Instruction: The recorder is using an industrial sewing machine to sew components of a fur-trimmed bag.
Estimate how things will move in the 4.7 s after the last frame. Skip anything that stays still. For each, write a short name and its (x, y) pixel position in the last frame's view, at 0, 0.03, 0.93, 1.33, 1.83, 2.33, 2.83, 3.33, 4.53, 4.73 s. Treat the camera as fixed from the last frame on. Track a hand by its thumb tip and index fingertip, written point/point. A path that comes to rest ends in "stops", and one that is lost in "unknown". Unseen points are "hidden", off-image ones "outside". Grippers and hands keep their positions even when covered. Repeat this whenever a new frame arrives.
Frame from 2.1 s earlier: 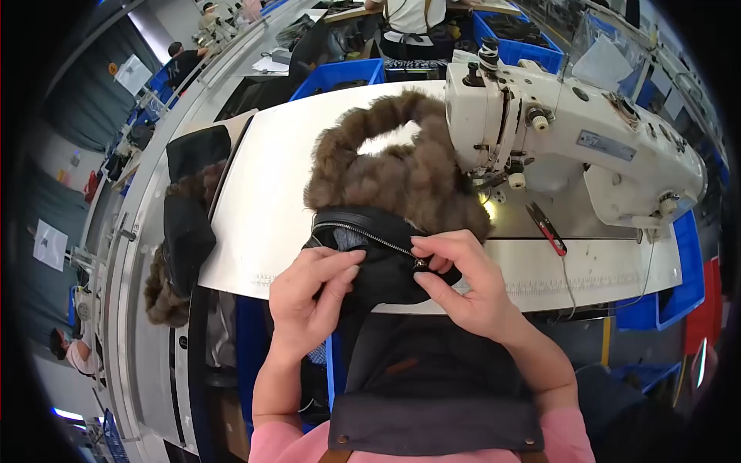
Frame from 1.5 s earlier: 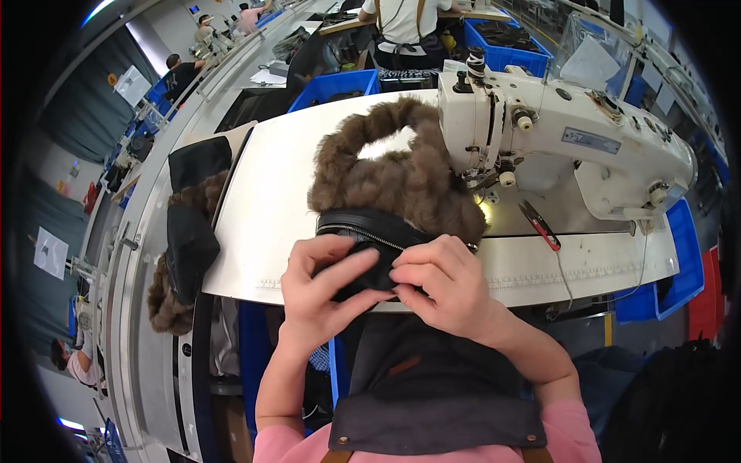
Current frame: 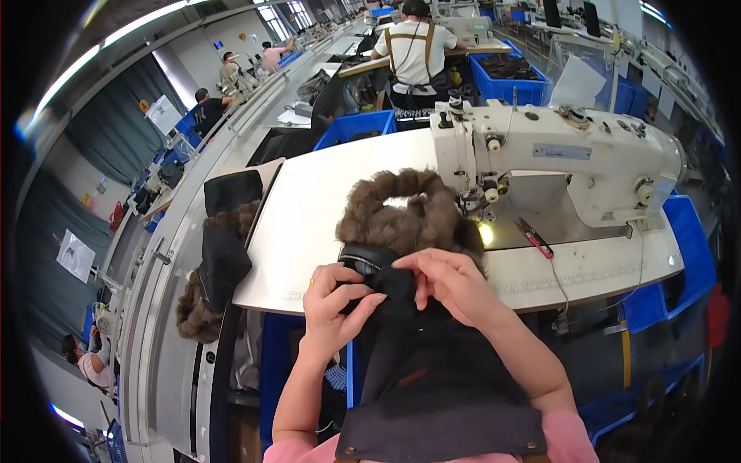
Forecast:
black bag with brown fur trim and handles: (396, 245) (397, 243) (387, 247) (376, 252) (384, 258) (385, 256) (386, 263) (382, 250) (395, 253) (392, 256)
left hand: (381, 298)/(370, 291) (382, 296)/(372, 289) (377, 288)/(372, 287) (400, 318)/(398, 318) (396, 314)/(392, 298) (392, 315)/(390, 310) (395, 328)/(392, 317) (390, 303)/(397, 288) (410, 292)/(411, 274) (409, 289)/(414, 269)
right hand: (415, 267)/(399, 261) (417, 269)/(399, 259) (394, 276)/(383, 256) (414, 281)/(406, 267) (418, 311)/(417, 309) (423, 310)/(421, 286) (422, 316)/(427, 312) (418, 308)/(419, 292) (423, 301)/(442, 298) (417, 308)/(451, 302)

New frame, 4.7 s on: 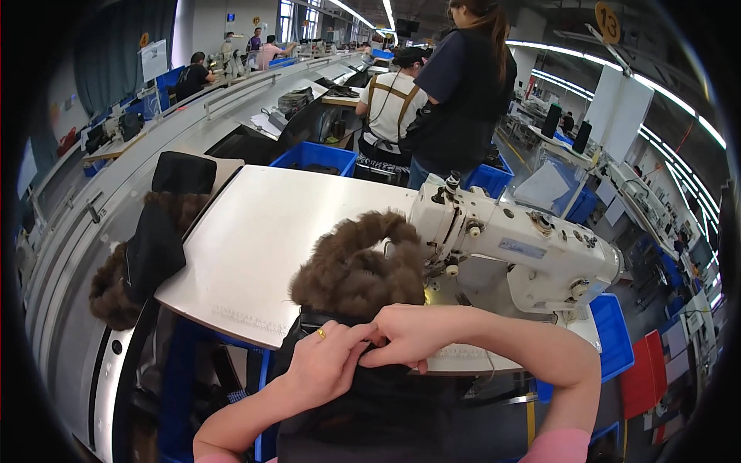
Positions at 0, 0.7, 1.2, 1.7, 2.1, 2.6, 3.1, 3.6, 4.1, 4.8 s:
black bag with brown fur trim and handles: (350, 308) (356, 303) (360, 314) (344, 314) (351, 283) (351, 280) (357, 281) (359, 277) (353, 285) (339, 282)
left hand: (359, 342)/(372, 326) (374, 365)/(372, 329) (362, 374)/(358, 353) (325, 372)/(322, 353) (322, 330)/(331, 307) (339, 331)/(343, 319) (336, 331)/(341, 319) (350, 317)/(350, 309) (319, 335)/(309, 335) (322, 327)/(320, 328)
right hand: (367, 362)/(397, 361) (398, 329)/(384, 340) (361, 372)/(382, 368) (346, 356)/(371, 362) (360, 348)/(352, 334) (362, 339)/(362, 328) (357, 338)/(365, 322) (353, 351)/(365, 326) (352, 356)/(345, 344) (351, 333)/(347, 306)

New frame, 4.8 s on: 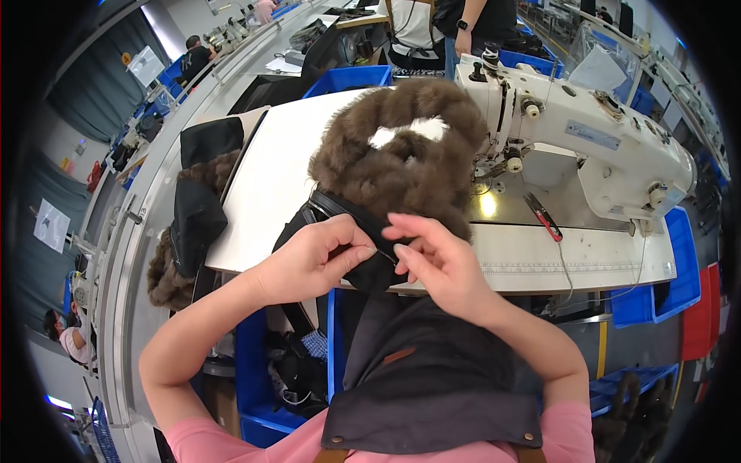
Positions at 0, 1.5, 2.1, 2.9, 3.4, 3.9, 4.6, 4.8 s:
black bag with brown fur trim and handles: (380, 199) (362, 192) (368, 193) (369, 193) (371, 194) (372, 191) stops
left hand: (368, 254)/(367, 256) (359, 263)/(368, 251) (362, 274)/(367, 259) (367, 263)/(371, 248) (363, 262)/(378, 247) (356, 253)/(367, 242) (377, 266)/(381, 248) (376, 262)/(381, 248)
right hand: (402, 257)/(393, 225) (393, 268)/(394, 258) (393, 271)/(401, 262) (398, 270)/(410, 261) (397, 272)/(411, 262) (402, 269)/(409, 258) (408, 263)/(408, 253) (407, 260)/(398, 249)

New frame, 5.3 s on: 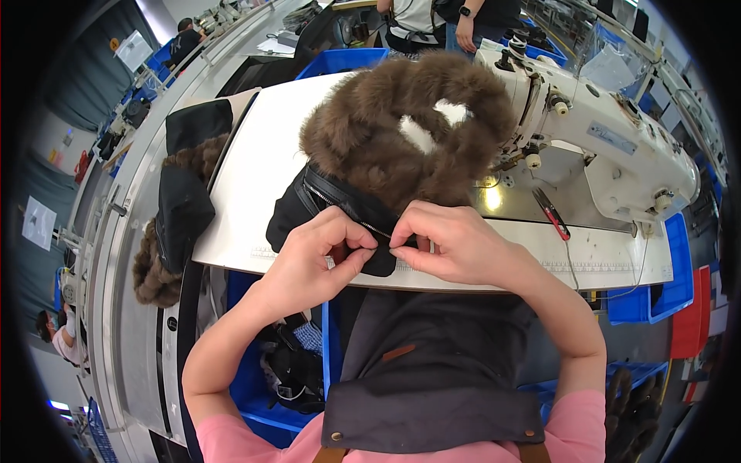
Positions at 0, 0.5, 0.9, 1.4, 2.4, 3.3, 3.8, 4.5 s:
black bag with brown fur trim and handles: (370, 174) (356, 175) (357, 168) (365, 166) (353, 156) (356, 147) (355, 160) (386, 178)
left hand: (367, 257)/(367, 247) (359, 264)/(361, 252) (346, 268)/(353, 262) (345, 259)/(344, 248) (346, 239)/(356, 207) (365, 234)/(355, 215) (393, 236)/(401, 221) (439, 240)/(451, 222)
right hand: (405, 254)/(401, 244) (387, 236)/(368, 210) (380, 212)/(357, 167) (374, 243)/(361, 227) (390, 229)/(391, 225) (394, 228)/(397, 216) (426, 211)/(420, 208) (473, 221)/(462, 213)

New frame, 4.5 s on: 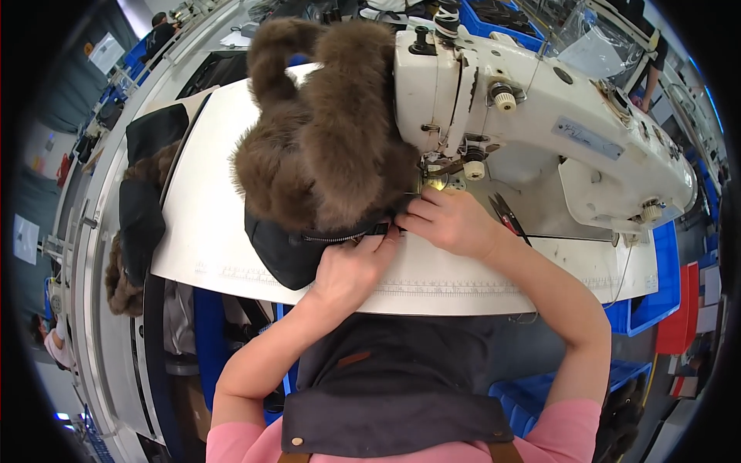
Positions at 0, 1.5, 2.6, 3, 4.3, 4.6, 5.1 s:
black bag with brown fur trim and handles: (322, 185) (331, 158) (328, 168) (323, 167) (329, 172) (326, 178) (317, 161)
left hand: (380, 251)/(393, 231) (380, 238)/(392, 219) (379, 245)/(388, 223) (377, 248)/(386, 225) (376, 246)/(391, 226) (393, 243)/(406, 219) (399, 223)/(414, 201)
right hand: (420, 230)/(407, 222) (467, 183)/(462, 200) (401, 216)/(410, 215) (397, 213)/(406, 209) (403, 207)/(406, 217) (409, 203)/(422, 221) (415, 186)/(433, 215)

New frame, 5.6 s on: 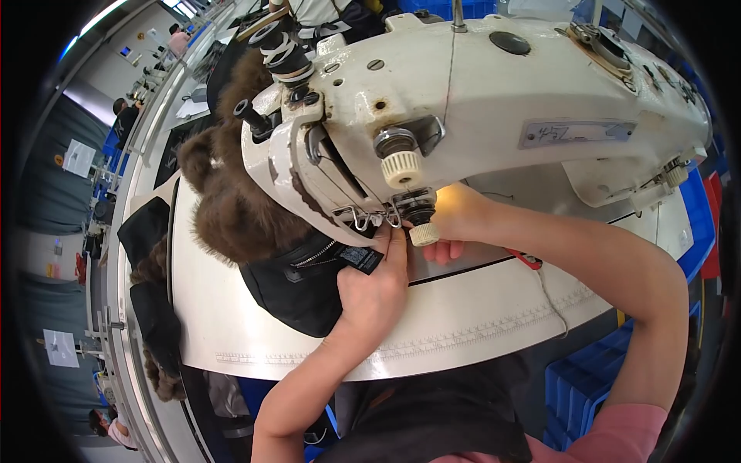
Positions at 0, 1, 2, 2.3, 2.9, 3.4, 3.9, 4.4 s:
black bag with brown fur trim and handles: (278, 237) (254, 249) (268, 272) (267, 276) stops
left hand: (391, 259)/(395, 227) (347, 263)/(340, 249) (366, 247)/(361, 239) (373, 251)/(366, 243) (366, 244)/(355, 245) (362, 249)/(360, 234) (363, 244)/(352, 237) (368, 241)/(352, 243)
right hand: (411, 225)/(425, 242) (403, 248)/(402, 241) (422, 261)/(426, 260) (415, 259)/(425, 260) (410, 267)/(403, 253) (405, 270)/(393, 254) (400, 276)/(383, 251) (400, 275)/(386, 257)

